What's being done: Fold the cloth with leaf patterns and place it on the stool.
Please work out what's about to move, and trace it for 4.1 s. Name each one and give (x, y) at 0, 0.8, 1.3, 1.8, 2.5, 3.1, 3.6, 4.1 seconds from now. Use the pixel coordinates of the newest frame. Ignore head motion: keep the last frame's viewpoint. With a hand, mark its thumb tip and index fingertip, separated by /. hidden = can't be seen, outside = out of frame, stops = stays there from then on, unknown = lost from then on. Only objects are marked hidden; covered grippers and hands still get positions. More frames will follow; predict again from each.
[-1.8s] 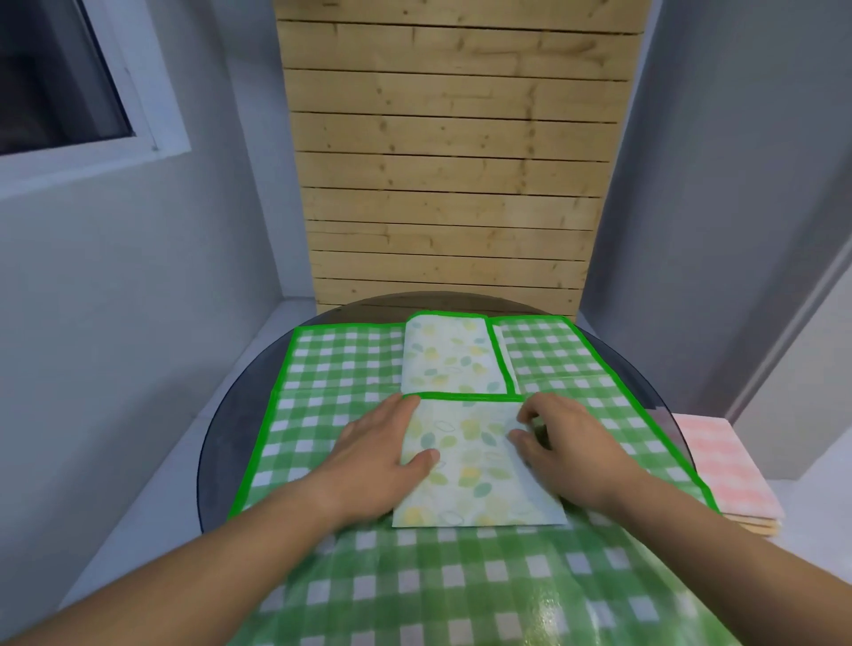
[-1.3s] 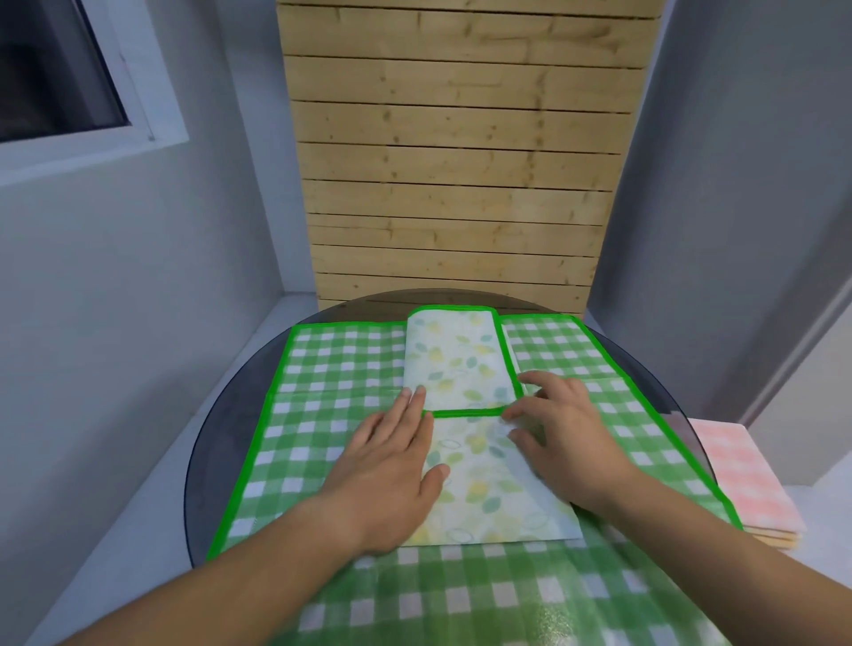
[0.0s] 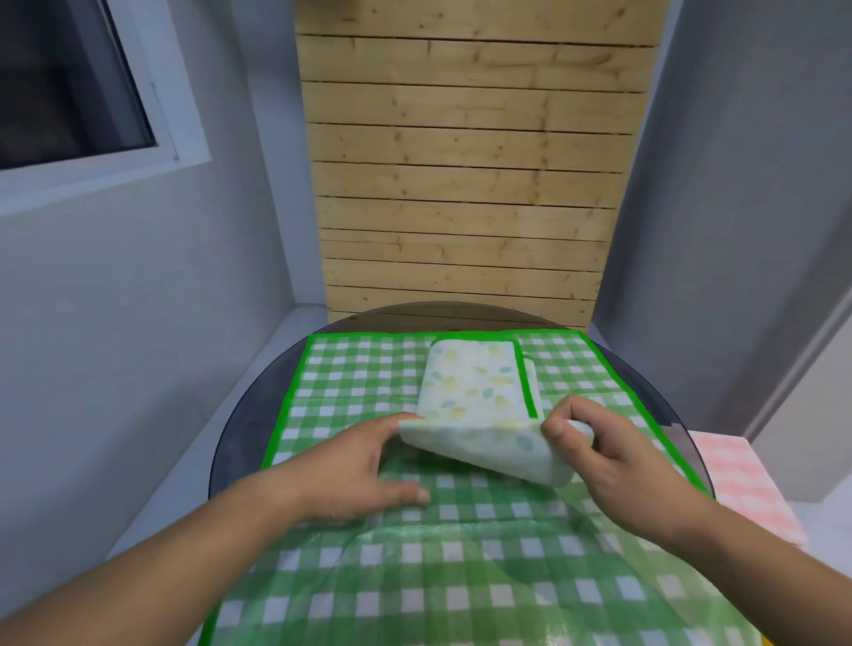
leaf-patterned cloth: (482, 420) (499, 435) (498, 427) (498, 422) (509, 425) (503, 408) (498, 418) (500, 427)
left hand: (436, 492)/(441, 424) (436, 451)/(449, 431) (434, 446)/(449, 420) (437, 433)/(450, 403) (450, 447)/(461, 415) (451, 409)/(454, 406) (456, 402)/(441, 410) (450, 439)/(455, 417)
right hand: (552, 421)/(555, 445) (536, 488)/(516, 449) (529, 484)/(522, 443) (537, 466)/(529, 424) (527, 480)/(541, 453) (535, 467)/(558, 472) (537, 436)/(576, 479) (538, 449)/(592, 472)

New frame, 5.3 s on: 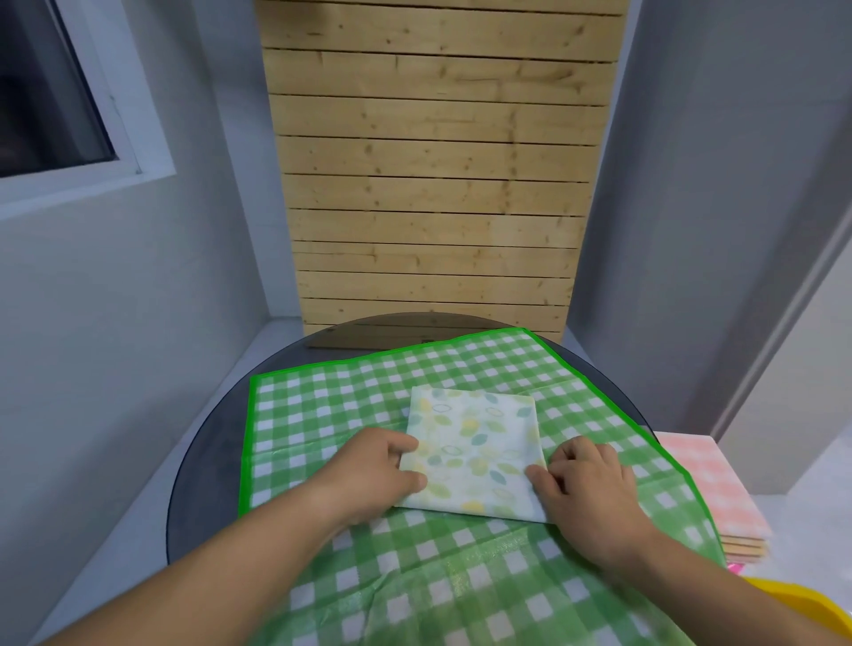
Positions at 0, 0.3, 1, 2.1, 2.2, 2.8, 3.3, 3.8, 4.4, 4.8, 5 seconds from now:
leaf-patterned cloth: (474, 450) (470, 455) (460, 452) (460, 457) (464, 461) (469, 462) (463, 465) (478, 462) (467, 459) stops
left hand: (424, 474)/(415, 436) (423, 478)/(416, 448) (458, 497)/(448, 442) (429, 510)/(436, 449) (427, 507)/(436, 447) (464, 409)/(465, 388) (460, 405)/(463, 401) (470, 430)/(465, 396) (423, 440)/(405, 403) (425, 449)/(419, 411) (421, 444)/(414, 421)
right hand: (529, 462)/(542, 503) (527, 466)/(545, 508) (472, 469)/(474, 419) (466, 502)/(465, 446) (504, 497)/(487, 449) (499, 500)/(502, 445) (499, 510)/(499, 447) (496, 461)/(510, 418) (520, 440)/(538, 408) (528, 447)/(524, 423) (529, 457)/(522, 433)

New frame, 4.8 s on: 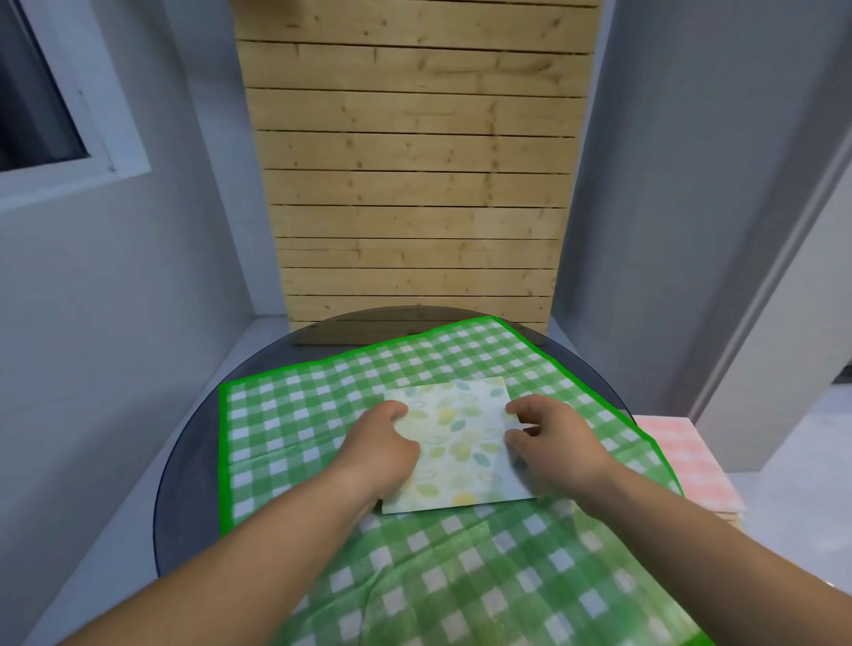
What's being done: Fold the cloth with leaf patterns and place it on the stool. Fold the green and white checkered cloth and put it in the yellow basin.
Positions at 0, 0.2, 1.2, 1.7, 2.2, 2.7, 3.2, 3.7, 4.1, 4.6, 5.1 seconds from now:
leaf-patterned cloth: (455, 444) (452, 444) (831, 446) (722, 455) (672, 447) (676, 451) (684, 451) stops
green and white checkered cloth: (446, 530) (446, 530) (446, 530) (446, 530) (446, 530) (446, 530) (446, 530) (442, 496) (421, 473) (413, 455) (416, 467)
left hand: (411, 438)/(404, 402) (406, 434)/(399, 412) (786, 450)/(753, 422) (700, 463)/(660, 429) (655, 458)/(614, 430) (663, 458)/(615, 432) (761, 460)/(704, 428) (581, 498)/(554, 465) (433, 558)/(418, 479) (402, 529)/(406, 473) outside/(395, 613)
right hand: (511, 433)/(506, 410) (512, 442)/(504, 420) outside (765, 456)/(759, 434) (697, 448)/(698, 431) (701, 458)/(703, 442) (787, 436)/(776, 423) (641, 501)/(619, 488) (467, 606)/(457, 515) (444, 639)/(426, 518) outside

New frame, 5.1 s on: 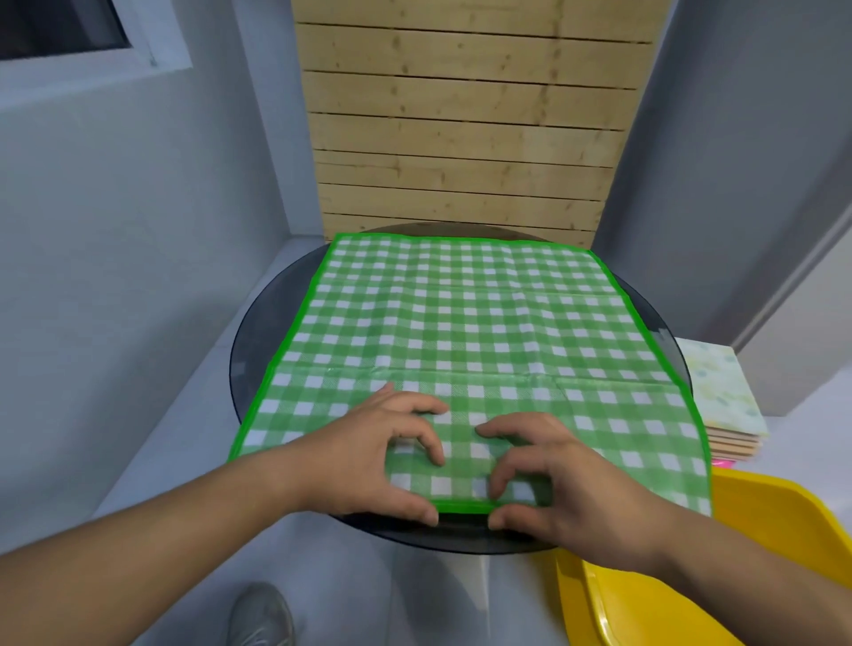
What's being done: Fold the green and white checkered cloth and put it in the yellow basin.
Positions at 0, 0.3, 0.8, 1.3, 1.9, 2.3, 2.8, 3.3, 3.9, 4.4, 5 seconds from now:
green and white checkered cloth: (466, 353) (466, 348) (471, 321) (480, 319) (479, 340) (477, 376) (472, 373) (472, 361) (472, 344) (474, 342) (471, 336)
left hand: (438, 523)/(445, 464) (441, 516)/(445, 463) (451, 428)/(436, 421) (440, 244)/(426, 254) (436, 280)/(428, 288) (428, 319)/(427, 328) (425, 323)/(426, 329) (420, 321)/(423, 326) (430, 394)/(433, 358) (377, 383)/(377, 342) (368, 376)/(403, 320)
right hand: (487, 524)/(491, 501) (486, 502)/(489, 508) (498, 408)/(510, 414) (569, 269)/(580, 274) (541, 293)/(540, 307) (542, 331)/(547, 339) (534, 328)/(543, 330) (447, 397)/(458, 345) (453, 401)/(461, 346) (454, 393)/(465, 340) (454, 390)/(465, 335)

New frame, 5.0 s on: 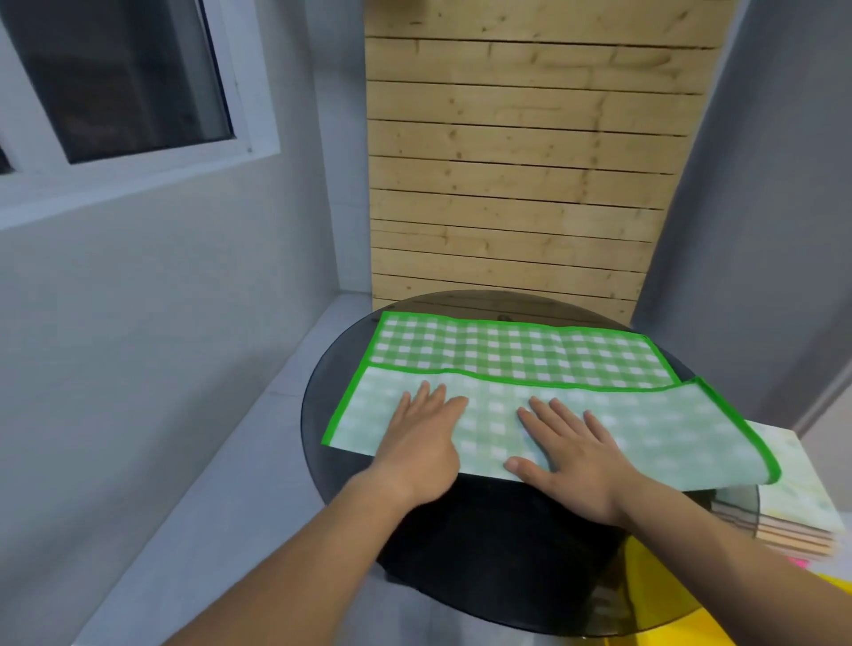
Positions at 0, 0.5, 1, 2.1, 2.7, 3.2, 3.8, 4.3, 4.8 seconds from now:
green and white checkered cloth: (513, 400) (525, 400) (521, 401) (515, 395) (545, 399) (540, 422) (546, 430) (533, 432) (526, 442)
left hand: (428, 436)/(461, 385) (504, 433)/(494, 390) (507, 426)/(497, 395) (507, 416)/(493, 368) (523, 386)/(518, 364) (534, 485)/(538, 423) (527, 478)/(539, 425) (527, 480)/(539, 436) (501, 416)/(514, 391)
right hand: (511, 457)/(519, 402) (578, 454)/(583, 400) (635, 425)/(636, 399) (533, 303)/(538, 314) (569, 342)/(570, 350) (558, 465)/(557, 468) (564, 493)/(569, 492) (549, 431)/(542, 410) (538, 426)/(539, 388)

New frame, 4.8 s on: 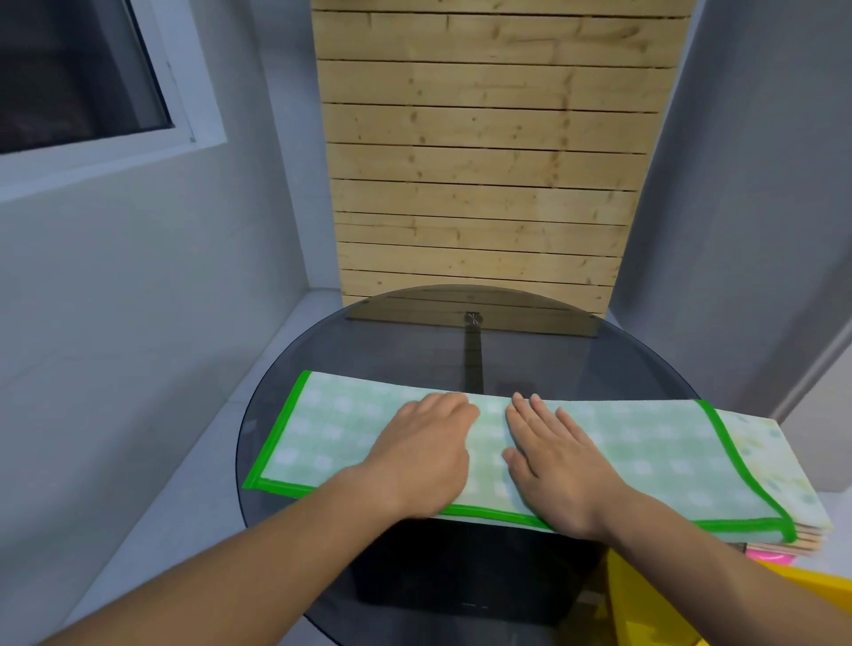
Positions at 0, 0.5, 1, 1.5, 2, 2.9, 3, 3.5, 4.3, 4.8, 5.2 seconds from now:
green and white checkered cloth: (493, 459) (479, 459) (491, 459) (495, 468) (464, 424) (487, 448) (492, 452) (498, 477) (494, 450) (498, 455) (497, 441)
left hand: (463, 433)/(479, 402) (403, 413)/(377, 374) (462, 416)/(474, 370) (493, 436)/(487, 387) (440, 416)/(411, 380) (480, 511)/(463, 446) (478, 526)/(473, 470) (454, 620)/(463, 523) (481, 627)/(489, 517) (485, 637)/(475, 627) (494, 632)/(479, 587)
right hand: (506, 441)/(507, 396) (507, 442)/(507, 397) (502, 445)/(501, 400) (613, 420)/(620, 384) (515, 464)/(509, 451) (513, 559)/(512, 493) (526, 577)/(526, 507) (559, 641)/(556, 564) (531, 641)/(535, 619) outside/(526, 626) (534, 608)/(533, 599)

